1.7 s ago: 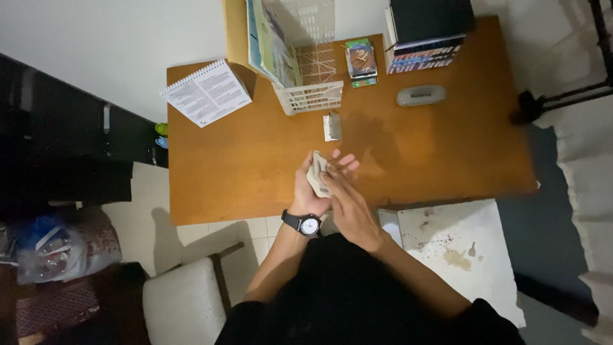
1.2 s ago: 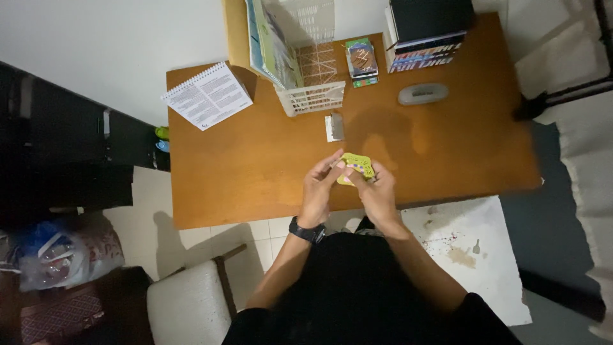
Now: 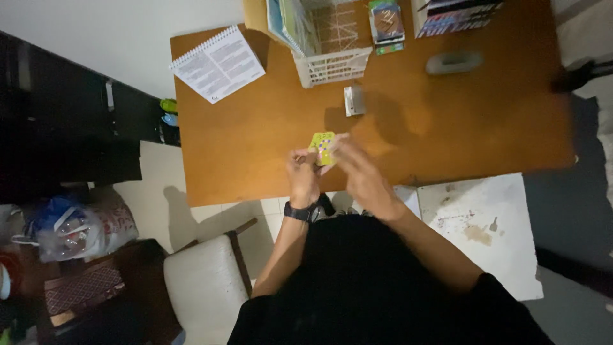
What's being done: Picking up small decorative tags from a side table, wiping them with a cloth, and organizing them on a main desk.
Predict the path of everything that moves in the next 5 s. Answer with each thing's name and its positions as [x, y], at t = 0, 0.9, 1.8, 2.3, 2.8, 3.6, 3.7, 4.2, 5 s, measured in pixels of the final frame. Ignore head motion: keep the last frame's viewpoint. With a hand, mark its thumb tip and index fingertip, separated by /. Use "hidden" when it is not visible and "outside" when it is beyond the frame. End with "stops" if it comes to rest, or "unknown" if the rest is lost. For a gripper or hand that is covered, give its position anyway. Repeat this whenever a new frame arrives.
yellow-green paw-shaped tag: [323, 148] [286, 149] [419, 55] [423, 4] outside outside outside [399, 2] [399, 2]
crumpled grey cloth: [337, 145] [319, 133] [337, 131] stops
left hand: [313, 152]/[309, 152] [275, 155]/[274, 155] [406, 65]/[404, 58] [414, 14]/[405, 13] outside outside/[396, 4] outside/[394, 5] outside outside
right hand: [358, 169]/[338, 146] [326, 147]/[315, 131] [430, 60]/[434, 53] [435, 22]/outside [422, 17]/outside [414, 17]/outside [417, 13]/outside [491, 3]/outside outside

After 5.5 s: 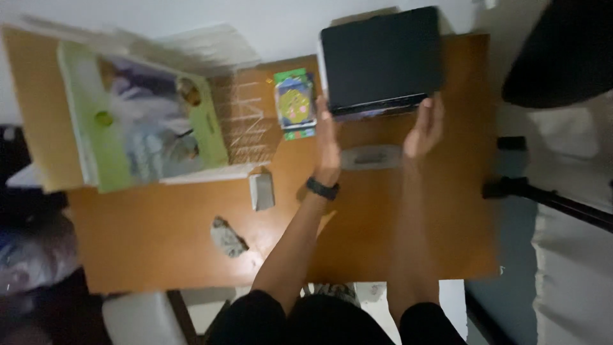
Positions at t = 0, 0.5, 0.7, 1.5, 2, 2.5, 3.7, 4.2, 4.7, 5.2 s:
small white card box: [262, 191] [262, 191] [262, 191] [264, 186] [299, 167] [307, 150] stops
left hand: [326, 118]/[320, 95] [279, 231]/[283, 220] [239, 228]/[237, 218] [257, 198]/[260, 187] [307, 185]/[310, 174] [316, 171]/[320, 160] [297, 158]/[309, 150] [304, 163]/[315, 153] [306, 163]/[317, 154] [302, 175]/[294, 159]
right hand: [425, 102]/[437, 95] [303, 217]/[308, 203] [271, 220]/[280, 204] [276, 206]/[279, 204] [312, 173]/[311, 164] [325, 154]/[319, 145] [316, 163]/[320, 157] [324, 151]/[322, 146] [327, 147]/[325, 135] [326, 161]/[332, 142]

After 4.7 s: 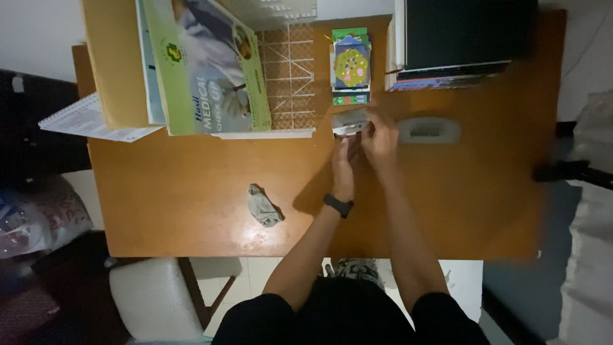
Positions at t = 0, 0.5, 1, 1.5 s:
left hand: [343, 141]/[354, 132] [335, 154]/[326, 136] [339, 149]/[329, 130] [394, 163]/[378, 140]
right hand: [367, 124]/[366, 111] [363, 139]/[372, 119] [357, 144]/[370, 120] [416, 142]/[451, 128]

